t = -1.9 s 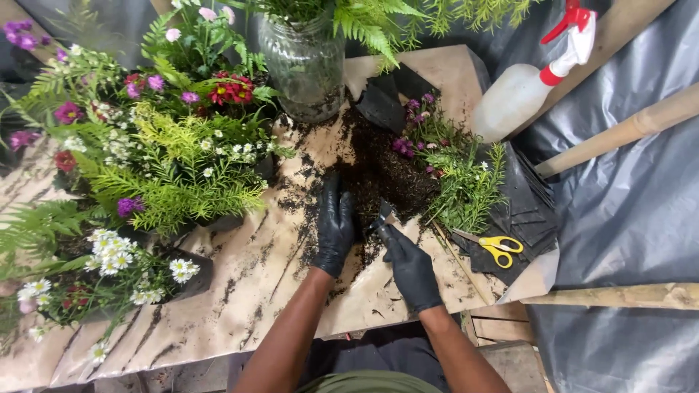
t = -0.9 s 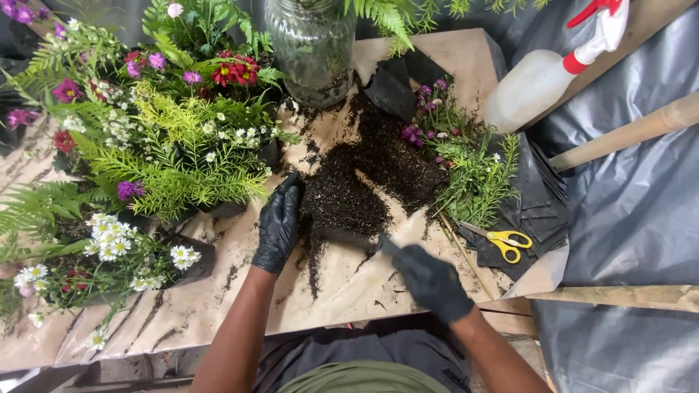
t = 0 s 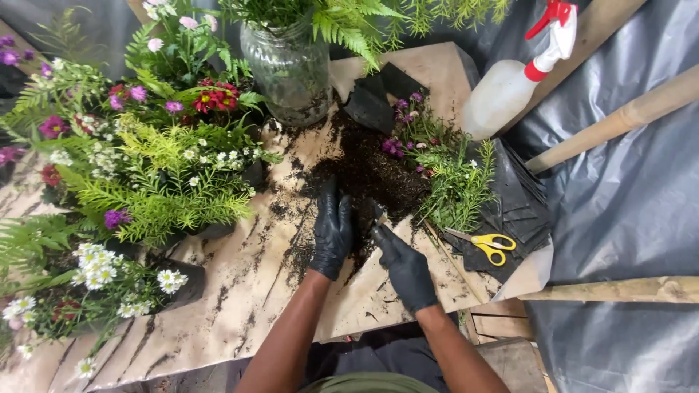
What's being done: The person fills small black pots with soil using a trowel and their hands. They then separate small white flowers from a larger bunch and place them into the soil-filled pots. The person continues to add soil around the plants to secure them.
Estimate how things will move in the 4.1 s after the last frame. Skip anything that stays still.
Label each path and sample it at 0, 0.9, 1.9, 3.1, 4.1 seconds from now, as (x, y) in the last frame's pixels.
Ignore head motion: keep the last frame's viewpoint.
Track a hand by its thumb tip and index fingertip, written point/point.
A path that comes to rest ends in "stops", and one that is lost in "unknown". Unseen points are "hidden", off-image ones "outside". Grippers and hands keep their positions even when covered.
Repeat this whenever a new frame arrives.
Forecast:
black hand trowel: (377, 215) (351, 297) (424, 253) (373, 191) (384, 215)
left hand: (348, 198)/(334, 176) (260, 257)/(267, 232) (297, 193)/(287, 173) (318, 175)/(308, 158) (325, 193)/(322, 175)
right hand: (378, 239)/(376, 228) (402, 302)/(379, 286) (451, 296)/(451, 274) (400, 227)/(400, 197) (420, 249)/(419, 233)

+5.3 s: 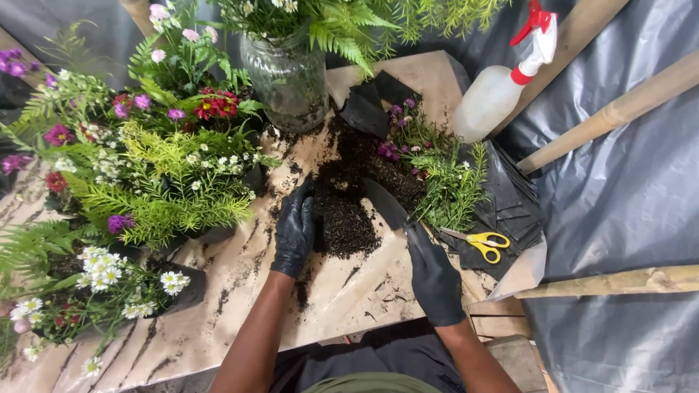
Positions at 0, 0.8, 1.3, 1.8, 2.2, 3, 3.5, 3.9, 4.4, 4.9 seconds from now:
black hand trowel: (391, 209) (385, 202) (387, 204) (377, 206) (359, 198) (367, 210) (363, 215) (358, 215) (352, 214) (363, 219)
small black plastic bag pot: (364, 111) (364, 111) (364, 111) (364, 111) (364, 111) (374, 104) (357, 127) (302, 210) (290, 224) (279, 239)
left hand: (312, 198)/(310, 182) (318, 208)/(314, 189) (318, 209)/(315, 190) (327, 191)/(317, 174) (327, 200)/(326, 185) (359, 131)/(333, 99) (339, 142)/(336, 130) (290, 235)/(277, 223) (285, 250)/(277, 237) (285, 268)/(281, 256)
right hand: (411, 249)/(410, 226) (412, 251)/(416, 226) (414, 255)/(420, 232) (399, 245)/(403, 225) (389, 230)/(388, 212) (394, 247)/(394, 222) (390, 249)/(390, 225) (389, 249)/(392, 225) (380, 248)/(384, 222) (386, 243)/(394, 219)

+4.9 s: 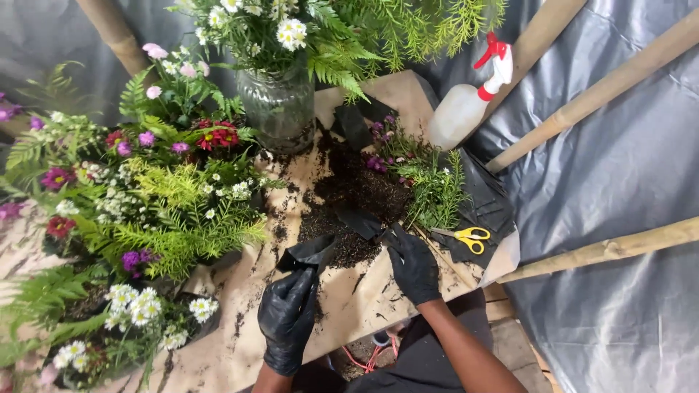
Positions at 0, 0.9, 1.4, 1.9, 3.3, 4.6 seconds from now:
small black plastic bag pot: (308, 254) (341, 274) (363, 266) (366, 270) (330, 294) (308, 270)
left hand: (310, 281)/(309, 270) (339, 297)/(343, 295) (433, 324)/(438, 265) unknown
right hand: (390, 248)/(395, 225) (363, 305)/(345, 291) (385, 283)/(380, 273) (389, 288)/(384, 279) (349, 301)/(342, 308) (366, 274)/(361, 246)

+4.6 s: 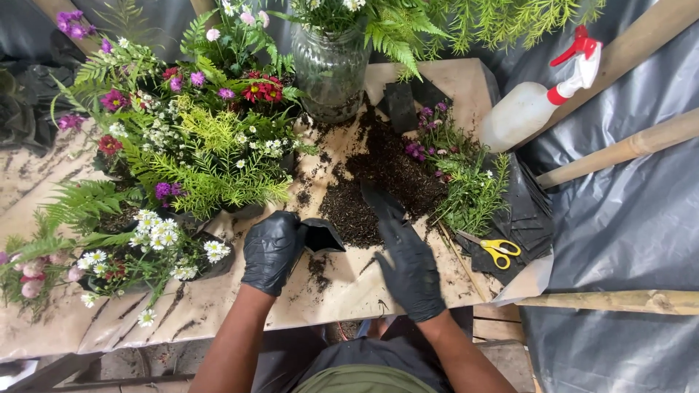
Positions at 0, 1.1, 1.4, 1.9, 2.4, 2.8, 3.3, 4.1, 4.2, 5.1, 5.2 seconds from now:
black hand trowel: (384, 212) (396, 201) (407, 212) (391, 223) (385, 213) (390, 209) (405, 216) (393, 221) (389, 219) (382, 201) (382, 201)
small black plastic bag pot: (320, 236) (327, 226) (328, 229) (328, 229) (342, 233) (350, 236) (348, 227) (345, 219) (344, 220) (324, 223) (325, 222)
left hand: (305, 230)/(300, 228) (310, 214)/(290, 196) (392, 264)/(397, 244) (381, 203)/(359, 178) (365, 240)/(359, 210) (361, 259)/(336, 219) (346, 253)/(338, 217) (345, 216)/(344, 213) (342, 215)/(341, 212) (317, 217)/(309, 211) (319, 217)/(310, 212)
right hand: (376, 255)/(378, 225) (412, 238)/(416, 216) (425, 248)/(429, 233) (392, 249)/(397, 234) (411, 238)/(412, 224) (423, 223)/(418, 216) (451, 235)/(442, 228) (440, 220)/(431, 218) (427, 212)/(423, 210) (386, 248)/(387, 213) (385, 248)/(391, 215)

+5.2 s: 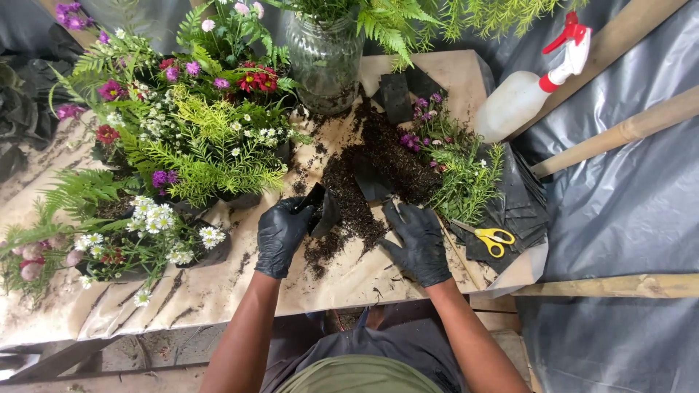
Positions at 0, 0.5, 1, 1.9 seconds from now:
small black plastic bag pot: (321, 210) (322, 216) (317, 221) (287, 208)
left hand: (316, 207)/(307, 202) (312, 208)/(311, 207) (309, 219)/(302, 216) (287, 234)/(278, 224)
right hand: (381, 238)/(387, 205) (324, 239)/(322, 224) (331, 242)/(326, 228) (375, 242)/(373, 219)

